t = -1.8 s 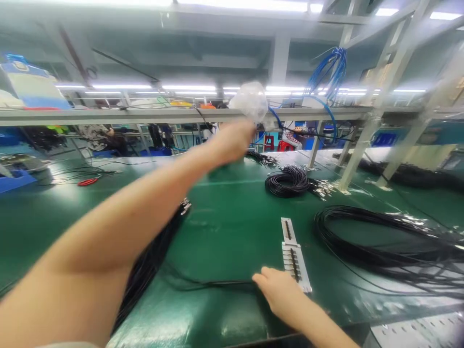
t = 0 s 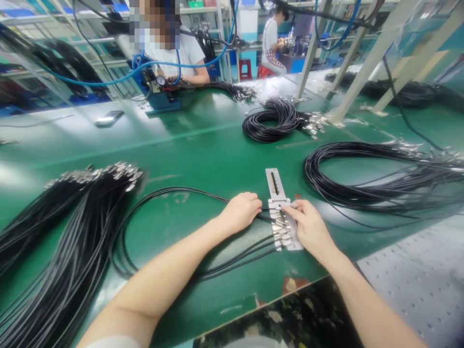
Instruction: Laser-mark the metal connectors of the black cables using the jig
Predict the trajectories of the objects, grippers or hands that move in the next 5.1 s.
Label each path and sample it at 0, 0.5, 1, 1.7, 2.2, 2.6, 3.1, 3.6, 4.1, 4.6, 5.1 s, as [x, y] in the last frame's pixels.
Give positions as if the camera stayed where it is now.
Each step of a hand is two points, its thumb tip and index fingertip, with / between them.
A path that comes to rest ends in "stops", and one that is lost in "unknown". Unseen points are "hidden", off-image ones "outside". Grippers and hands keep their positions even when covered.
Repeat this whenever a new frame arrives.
small bunch of black cables: [136, 206] [136, 206] [129, 211] [135, 207] [141, 204] [130, 214] [130, 213] [135, 210] [138, 211] [127, 219] [132, 217]
left hand: [261, 208]/[260, 210] [260, 209]/[272, 210] [260, 219]/[257, 219] [263, 212]/[260, 218] [262, 216]/[272, 213] [263, 223]/[270, 218] [261, 215]/[261, 217] [264, 223]/[272, 219] [266, 226]/[275, 218] [258, 248]/[257, 250] [257, 221]/[261, 222]
right hand: [300, 216]/[282, 208] [293, 216]/[281, 208] [310, 215]/[294, 208] [302, 215]/[286, 212] [297, 217]/[283, 214] [304, 216]/[287, 212] [310, 222]/[291, 211] [301, 225]/[284, 219] [302, 224]/[284, 219] [311, 223]/[293, 218] [307, 225]/[288, 216]

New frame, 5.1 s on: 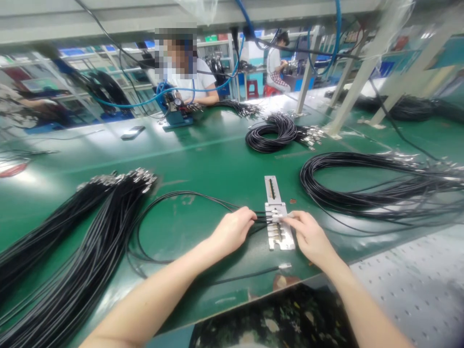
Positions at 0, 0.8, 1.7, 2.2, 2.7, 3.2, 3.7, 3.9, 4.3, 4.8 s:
small bunch of black cables: [147, 209] [150, 207] [156, 204] [145, 209] [148, 208] [151, 205] [159, 200] [153, 207] [155, 208] [159, 204]
left hand: [251, 220]/[255, 222] [251, 223]/[255, 223] [254, 233]/[269, 225] [265, 240]/[264, 234] [250, 231]/[252, 238] [254, 235]/[257, 238] [259, 234]/[271, 228] [259, 247]/[265, 240] [252, 248]/[254, 249] [258, 242]/[257, 245]
right hand: [298, 226]/[281, 218] [297, 228]/[282, 225] [295, 229]/[279, 227] [304, 226]/[285, 224] [307, 235]/[289, 229] [302, 238]/[282, 231] [299, 234]/[282, 232] [305, 236]/[286, 229] [309, 237]/[289, 229] [304, 239]/[284, 235]

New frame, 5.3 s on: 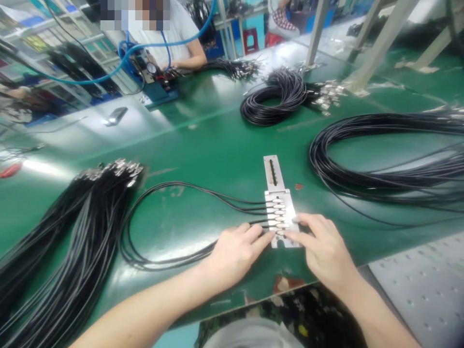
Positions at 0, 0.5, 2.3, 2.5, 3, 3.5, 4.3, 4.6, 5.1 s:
slotted metal jig with hinged lid: [281, 210] [281, 210] [283, 218] [293, 218] [402, 227] outside outside outside outside
small bunch of black cables: [138, 202] [118, 212] [116, 213] [125, 211] [180, 207] [247, 213] outside outside outside
left hand: [259, 242]/[271, 231] [266, 260]/[277, 246] [271, 205]/[276, 201] [284, 206]/[287, 199] [389, 247]/[401, 229] outside outside outside outside
right hand: [309, 236]/[285, 234] [311, 218]/[292, 204] [279, 236]/[288, 228] unknown

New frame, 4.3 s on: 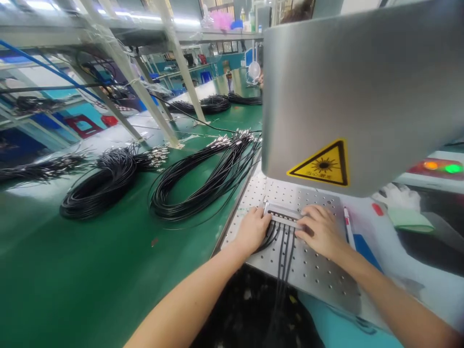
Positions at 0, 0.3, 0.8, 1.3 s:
white marker pen with red end: [348, 227] [349, 231] [313, 209] [293, 206]
right hand: [297, 228]/[298, 226] [355, 230]/[340, 224] [305, 210]/[303, 209] [275, 207]/[280, 211]

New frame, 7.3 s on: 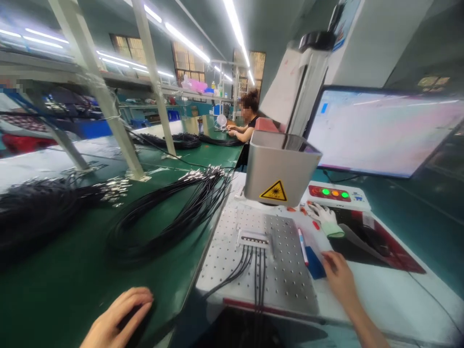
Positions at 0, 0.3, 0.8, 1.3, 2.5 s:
small bunch of black cables: [236, 285] [236, 285] [179, 321] [171, 327] [158, 334]
left hand: [148, 310]/[150, 303] [146, 305]/[146, 303] [256, 275]/[260, 263] [244, 247]/[245, 240] [231, 231]/[230, 227]
right hand: [324, 260]/[321, 255] [322, 257]/[319, 252] [269, 254]/[268, 234] [268, 251]/[269, 234] [256, 241]/[252, 233]

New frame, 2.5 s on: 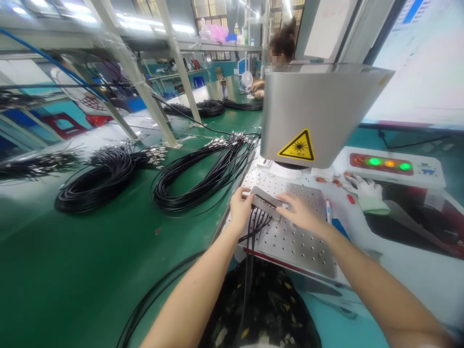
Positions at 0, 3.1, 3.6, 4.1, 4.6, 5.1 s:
slotted metal jig with hinged lid: [266, 203] [274, 208] [274, 208] [274, 208] [273, 207] [220, 219]
small bunch of black cables: [194, 259] [249, 250] [249, 250] [249, 250] [191, 262] outside
right hand: [277, 207]/[273, 199] [342, 234]/[338, 227] [342, 234]/[338, 226] [334, 228]/[331, 219] [288, 217]/[287, 202] [230, 236]/[235, 214]

